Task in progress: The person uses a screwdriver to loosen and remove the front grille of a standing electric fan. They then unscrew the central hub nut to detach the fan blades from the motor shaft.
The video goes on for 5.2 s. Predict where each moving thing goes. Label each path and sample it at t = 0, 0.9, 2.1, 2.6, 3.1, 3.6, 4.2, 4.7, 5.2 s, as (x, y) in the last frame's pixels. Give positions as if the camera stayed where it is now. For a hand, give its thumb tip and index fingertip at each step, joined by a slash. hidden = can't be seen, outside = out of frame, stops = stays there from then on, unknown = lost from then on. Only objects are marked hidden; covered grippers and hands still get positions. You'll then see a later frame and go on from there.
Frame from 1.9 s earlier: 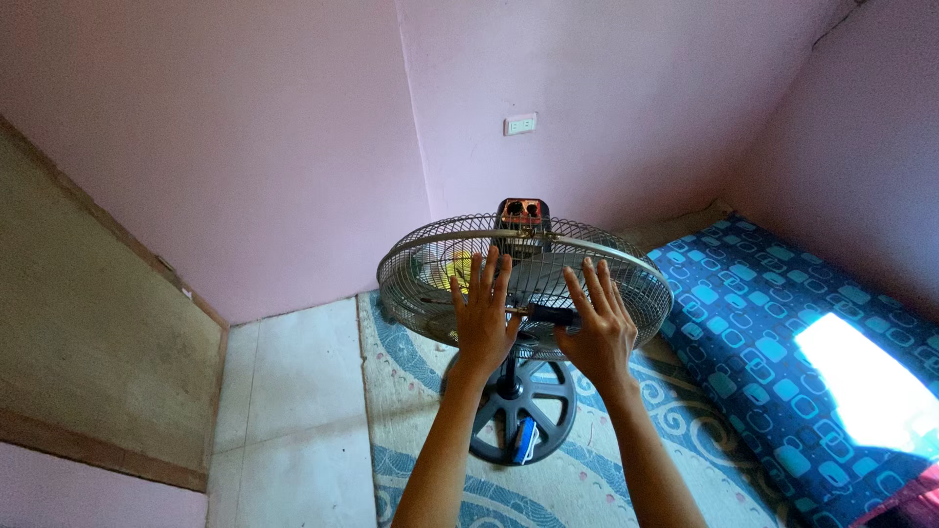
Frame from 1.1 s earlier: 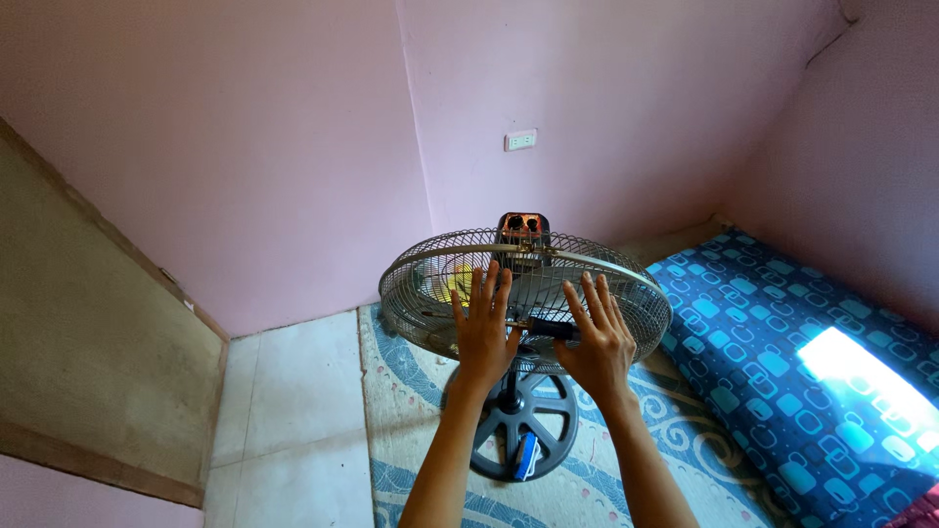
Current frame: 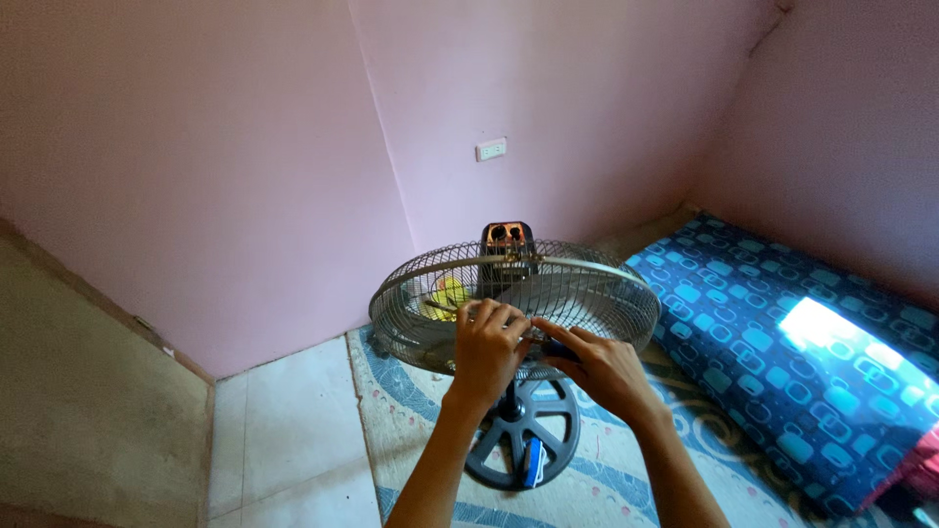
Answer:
long screwdriver with dark blue handle: (531, 343) (531, 254) (403, 254) stops
left hand: (530, 338)/(527, 322) (516, 307)/(506, 286) (312, 253)/(336, 243) (317, 247)/(338, 237) (320, 257)/(339, 245) (321, 257)/(340, 244) (322, 248)/(335, 247) (333, 235)/(349, 258) (342, 231)/(338, 251)
right hand: (548, 364)/(534, 319) (522, 271)/(529, 249) (518, 259)/(517, 241) (517, 258)/(518, 242) (515, 256)/(515, 242) (512, 257)/(515, 243) (511, 256)/(514, 244) (513, 258)/(513, 247) (516, 260)/(516, 252)

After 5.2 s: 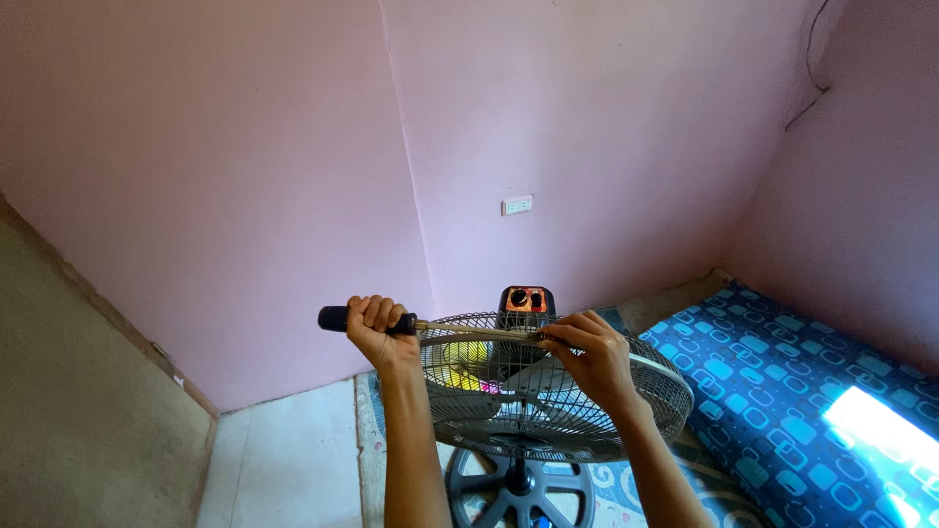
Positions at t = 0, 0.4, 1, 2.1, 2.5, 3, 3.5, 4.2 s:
left hand: (367, 295)/(360, 314) (339, 315)/(368, 303) (343, 311)/(352, 318) (331, 324)/(338, 315) (314, 312)/(348, 314) (336, 303)/(348, 317) (336, 310)/(344, 322) (340, 311)/(359, 321)

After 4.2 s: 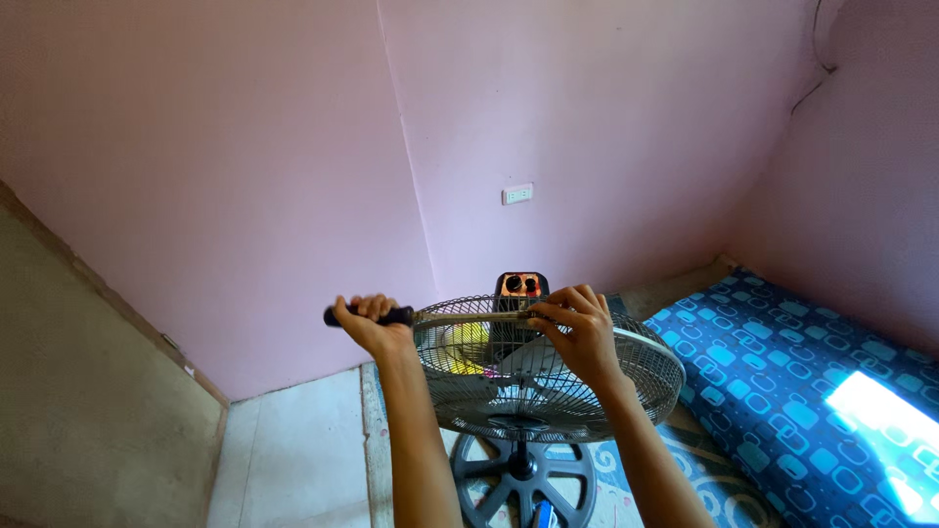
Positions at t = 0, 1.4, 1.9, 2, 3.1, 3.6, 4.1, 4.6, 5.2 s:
long screwdriver with dark blue handle: (423, 315) (422, 314) (418, 310) (418, 309) (427, 322) (431, 329) (442, 328) (441, 331) (430, 326)
left hand: (337, 299)/(355, 308) (322, 306)/(358, 303) (317, 314)/(349, 297) (318, 308)/(344, 293) (339, 312)/(346, 308) (311, 313)/(319, 306) (324, 312)/(328, 306) (332, 312)/(324, 310) (343, 310)/(340, 314)
right hand: (532, 320)/(534, 311) (530, 325)/(533, 314) (530, 324)/(534, 314) (530, 325)/(534, 315) (364, 339)/(325, 294) (353, 342)/(334, 288) (364, 336)/(339, 303) (362, 332)/(353, 302) (512, 341)/(510, 309)

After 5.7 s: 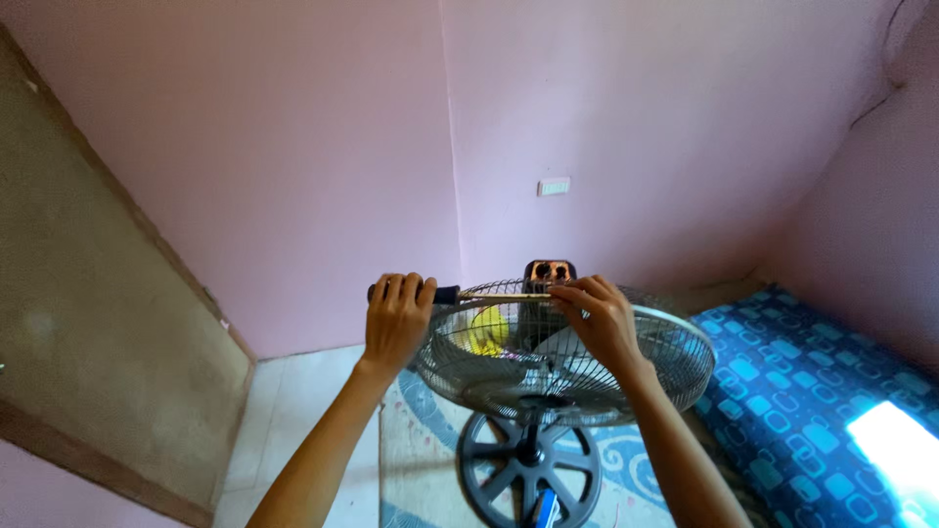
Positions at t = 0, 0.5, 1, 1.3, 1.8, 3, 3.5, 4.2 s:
long screwdriver with dark blue handle: (468, 295) (469, 296) (468, 293) (468, 285) (464, 304) (465, 304) (466, 291) (460, 313)
left hand: (425, 293)/(426, 280) (442, 294)/(425, 291) (421, 308)/(416, 306) (411, 296)/(413, 291) (429, 332)/(437, 314) (434, 315)/(428, 294) (424, 307)/(411, 302) (435, 341)/(419, 334)
right hand: (554, 300)/(554, 291) (582, 305)/(585, 291) (579, 306)/(582, 295) stops

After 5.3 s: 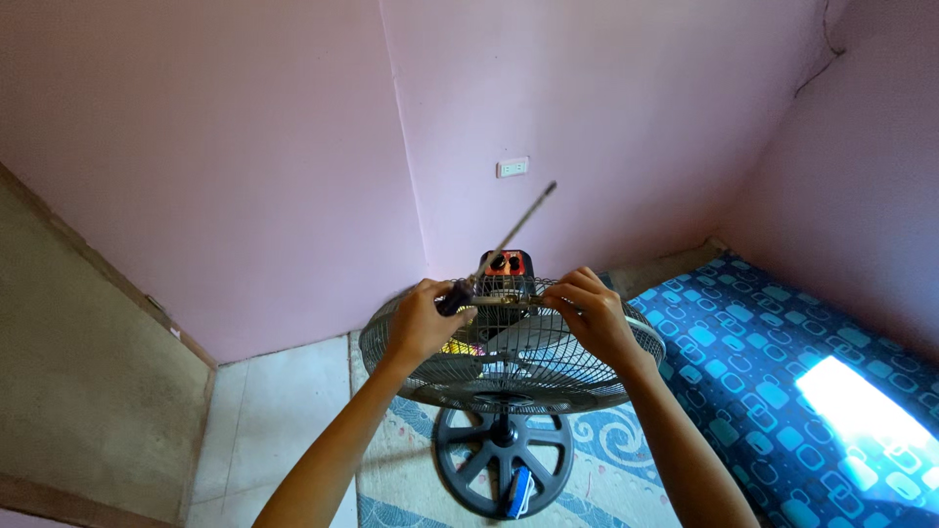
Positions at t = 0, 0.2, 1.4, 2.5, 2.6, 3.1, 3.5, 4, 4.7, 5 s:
long screwdriver with dark blue handle: (483, 267) (474, 263) (460, 275) (407, 302) (405, 303) (407, 304) (410, 305) (419, 308) (413, 289) (412, 292)
left hand: (477, 312)/(456, 293) (477, 306)/(463, 296) (441, 314)/(433, 292) (380, 316)/(379, 295) (380, 317)/(381, 296) (386, 317)/(385, 293) (386, 316)/(388, 293) (393, 324)/(393, 297) (385, 275)/(379, 269) (395, 274)/(373, 275)
right hand: (546, 300)/(545, 296) (543, 303)/(545, 300) (540, 306)/(534, 290) (528, 307)/(533, 287) stops

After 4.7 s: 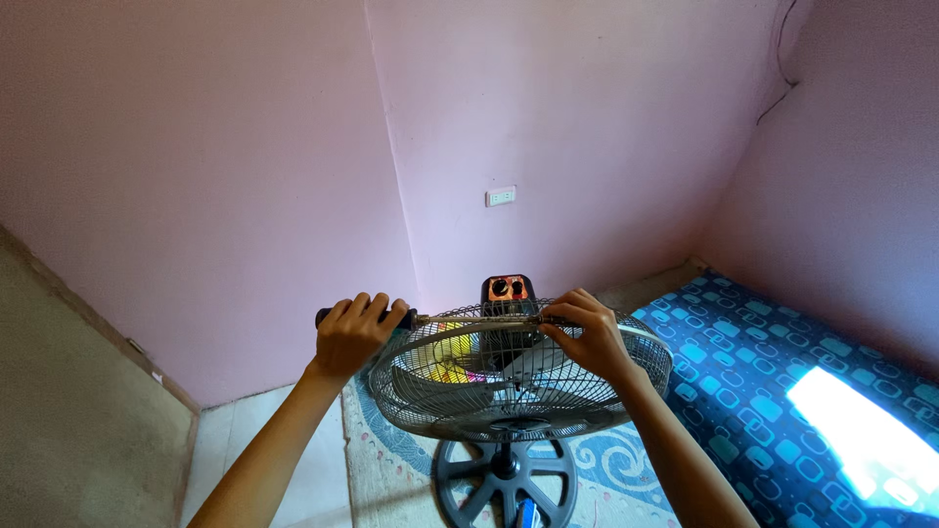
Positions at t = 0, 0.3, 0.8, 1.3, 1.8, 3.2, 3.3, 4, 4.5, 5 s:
long screwdriver with dark blue handle: (427, 318) (427, 321) (423, 314) (424, 322) (425, 329) (437, 336) (435, 335) (434, 328) (433, 338) (433, 341)
left hand: (399, 305)/(393, 299) (410, 304)/(388, 306) (408, 293)/(388, 297) (390, 333)/(382, 332) (397, 350)/(393, 322) (427, 356)/(409, 325) (429, 356)/(410, 331) (432, 339)/(399, 349) (434, 335)/(410, 359) (431, 325)/(396, 353)

